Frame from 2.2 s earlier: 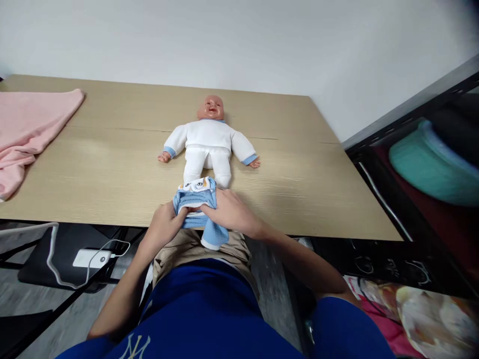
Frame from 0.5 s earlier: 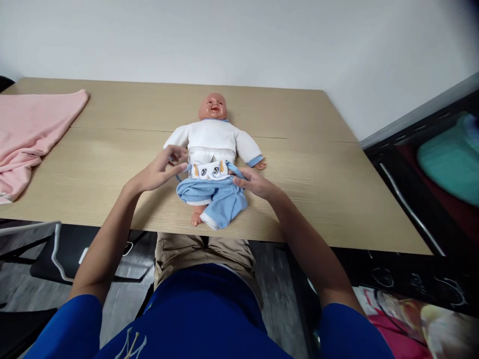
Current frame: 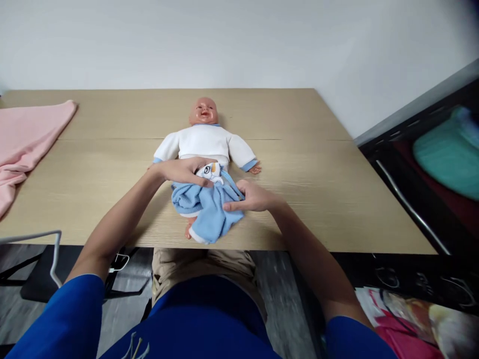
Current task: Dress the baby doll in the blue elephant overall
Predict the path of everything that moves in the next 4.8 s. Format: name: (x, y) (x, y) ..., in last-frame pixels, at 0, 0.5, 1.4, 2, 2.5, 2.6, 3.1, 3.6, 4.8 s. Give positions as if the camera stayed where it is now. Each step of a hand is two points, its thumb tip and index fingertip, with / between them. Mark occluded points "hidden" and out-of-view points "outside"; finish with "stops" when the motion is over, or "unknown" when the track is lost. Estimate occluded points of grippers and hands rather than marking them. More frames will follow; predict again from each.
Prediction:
blue elephant overall: (207, 198) (215, 195) (216, 191) (224, 202) (223, 214) (224, 215) (230, 219) (225, 211) (213, 198)
left hand: (214, 193)/(214, 184) (213, 196)/(213, 192) (216, 190)/(216, 192) (221, 209)/(223, 200) (215, 233)/(199, 236) (221, 233)/(203, 233) (219, 218)/(221, 204) (223, 213)/(225, 208) (186, 205)/(185, 196)
right hand: (221, 209)/(231, 204) (235, 210)/(217, 194) unknown

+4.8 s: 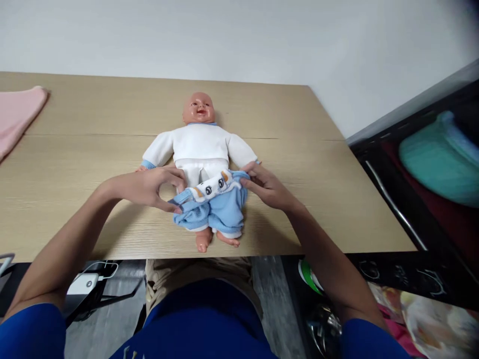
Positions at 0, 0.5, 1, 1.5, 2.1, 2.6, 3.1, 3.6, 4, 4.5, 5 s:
blue elephant overall: (212, 204) (209, 199) (204, 183) (204, 182) (201, 177) (204, 176) (201, 171) (201, 175) (202, 174) (200, 176) (197, 177)
baby doll in white top: (201, 158) (201, 158) (201, 158) (201, 158) (201, 159) (202, 161) (199, 160) (200, 161) (201, 161) (198, 162) (205, 167)
left hand: (183, 214)/(181, 202) (181, 194)/(178, 190) (179, 155)/(175, 160) (171, 158)/(170, 162) (171, 160)/(170, 163) (171, 153)/(174, 156) (168, 140)/(168, 151) (170, 148)/(171, 155) (168, 143)/(170, 151) (167, 144)/(166, 148) (166, 148)/(166, 150)
right hand: (236, 183)/(236, 184) (231, 181)/(231, 180) (227, 159)/(228, 164) (228, 158)/(226, 162) (227, 162)/(223, 158) (230, 155)/(227, 157) (223, 146)/(225, 147) (227, 150)/(226, 152) (228, 146)/(228, 149) (190, 135)/(187, 130) (161, 150)/(154, 148)

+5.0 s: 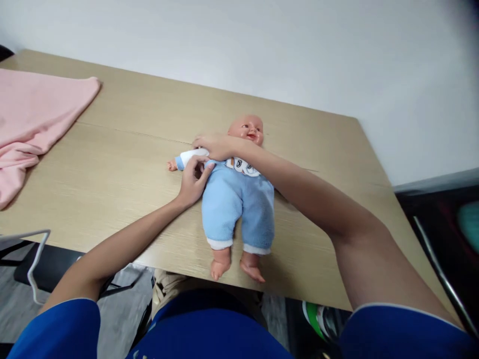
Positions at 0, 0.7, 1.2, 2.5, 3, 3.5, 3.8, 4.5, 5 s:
left hand: (214, 163)/(209, 163) (202, 172)/(200, 166) (197, 150)/(195, 153) (212, 144)/(204, 145) unknown
right hand: (199, 158)/(193, 156) (213, 150)/(204, 144) (220, 165)/(225, 166) (208, 181)/(215, 172) (215, 158)/(219, 162) (235, 155)/(239, 150) (236, 155)/(241, 157) (264, 159)/(262, 164) (283, 195)/(287, 177)

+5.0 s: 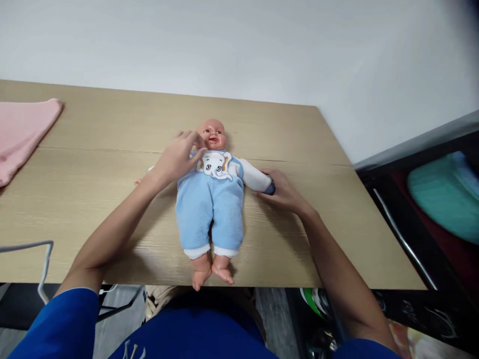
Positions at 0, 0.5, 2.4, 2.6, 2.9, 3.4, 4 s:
left hand: (204, 151)/(203, 149) (241, 163)/(238, 161) (223, 157)/(229, 151) (221, 158)/(228, 152) (221, 159)/(230, 153) (219, 159)/(216, 155) (179, 181)/(178, 181)
right hand: (253, 191)/(256, 173) (261, 170)/(268, 155) unknown

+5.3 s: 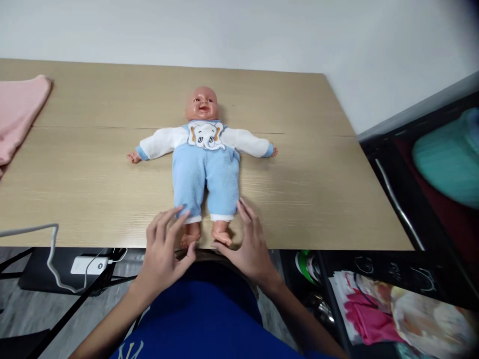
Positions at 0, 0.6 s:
left hand: (192, 240)/(190, 210) (216, 221)/(218, 198)
right hand: (213, 239)/(237, 203) (237, 226)/(254, 194)

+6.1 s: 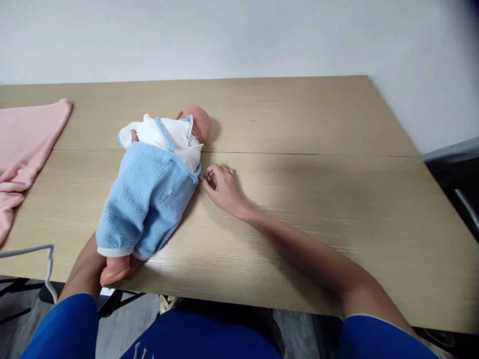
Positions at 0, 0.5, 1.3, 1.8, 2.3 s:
blue elephant overall: hidden hidden (210, 218) (221, 215) (219, 211)
baby doll in white top: hidden hidden (215, 190) (225, 197) (222, 195)
right hand: (202, 178)/(206, 180) (220, 186)/(225, 183) (284, 181)/(262, 180) (295, 167)/(259, 177) (285, 170)/(261, 174)

